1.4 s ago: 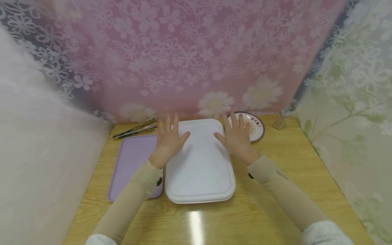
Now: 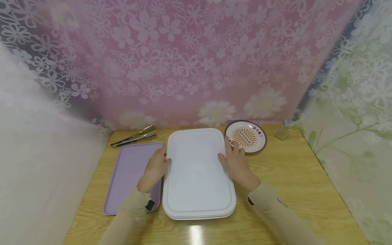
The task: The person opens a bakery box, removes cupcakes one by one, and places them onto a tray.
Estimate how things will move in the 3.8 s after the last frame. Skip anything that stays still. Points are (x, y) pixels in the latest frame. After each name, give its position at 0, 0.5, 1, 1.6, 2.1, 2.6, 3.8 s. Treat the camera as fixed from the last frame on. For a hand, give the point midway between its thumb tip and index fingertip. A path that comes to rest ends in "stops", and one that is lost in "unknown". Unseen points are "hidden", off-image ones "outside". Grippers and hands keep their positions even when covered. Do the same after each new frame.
white rectangular box lid: (198, 170) (198, 171) (198, 169) (210, 164) (236, 164) (255, 168) (286, 190)
left hand: (172, 152) (174, 158) (173, 156) (182, 143) (209, 141) (227, 148) (253, 171)
right hand: (227, 145) (228, 152) (229, 150) (241, 146) (267, 148) (285, 153) (317, 172)

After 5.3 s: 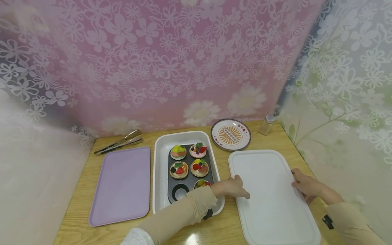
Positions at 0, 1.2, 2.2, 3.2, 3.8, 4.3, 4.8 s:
cupcake with yellow and green topping: (178, 152) (178, 152) (178, 152) (178, 152) (178, 153) (178, 152) (177, 141)
right hand: (294, 176) (255, 124) (212, 134) (209, 142) stops

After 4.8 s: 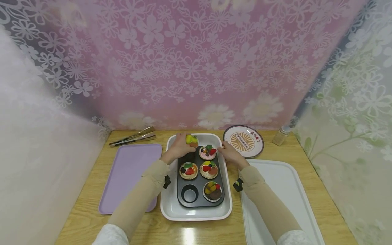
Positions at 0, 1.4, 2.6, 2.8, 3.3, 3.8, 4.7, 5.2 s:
cupcake with yellow and green topping: (192, 142) (137, 134) (129, 151) stops
left hand: (198, 141) (145, 132) (136, 149) (137, 149) (137, 151) (134, 138) (166, 123) (183, 136)

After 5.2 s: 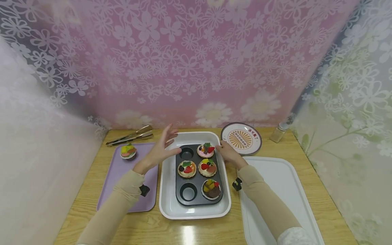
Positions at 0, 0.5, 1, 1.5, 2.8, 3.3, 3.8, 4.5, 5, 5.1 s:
cream cupcake with strawberry and green leaf: (187, 169) (187, 169) (187, 169) (188, 168) (188, 169) (188, 165) (182, 153) (162, 142) (149, 141) (146, 142)
left hand: (181, 135) (190, 148) (196, 161) (194, 166) (193, 169) (194, 165) (190, 154) (170, 143) (156, 139) (154, 140)

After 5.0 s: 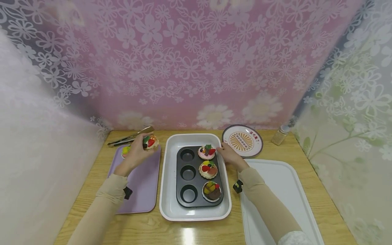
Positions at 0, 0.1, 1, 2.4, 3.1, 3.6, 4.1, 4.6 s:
left hand: (158, 140) (155, 141) (155, 145) (161, 132) (199, 124) (215, 136) (215, 147) (214, 149)

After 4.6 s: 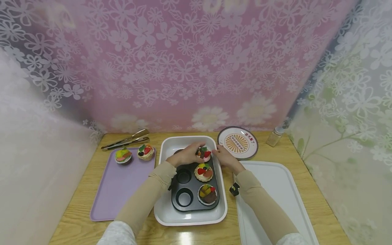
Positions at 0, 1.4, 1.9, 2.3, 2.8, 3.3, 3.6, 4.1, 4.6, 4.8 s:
pink frosted cupcake with berries: (203, 154) (203, 154) (203, 151) (203, 145) (194, 137) (172, 137) (157, 139) (131, 151) (120, 162) (119, 168)
left hand: (210, 152) (208, 155) (209, 151) (208, 146) (199, 137) (180, 137) (164, 139) (138, 150) (128, 160) (127, 166)

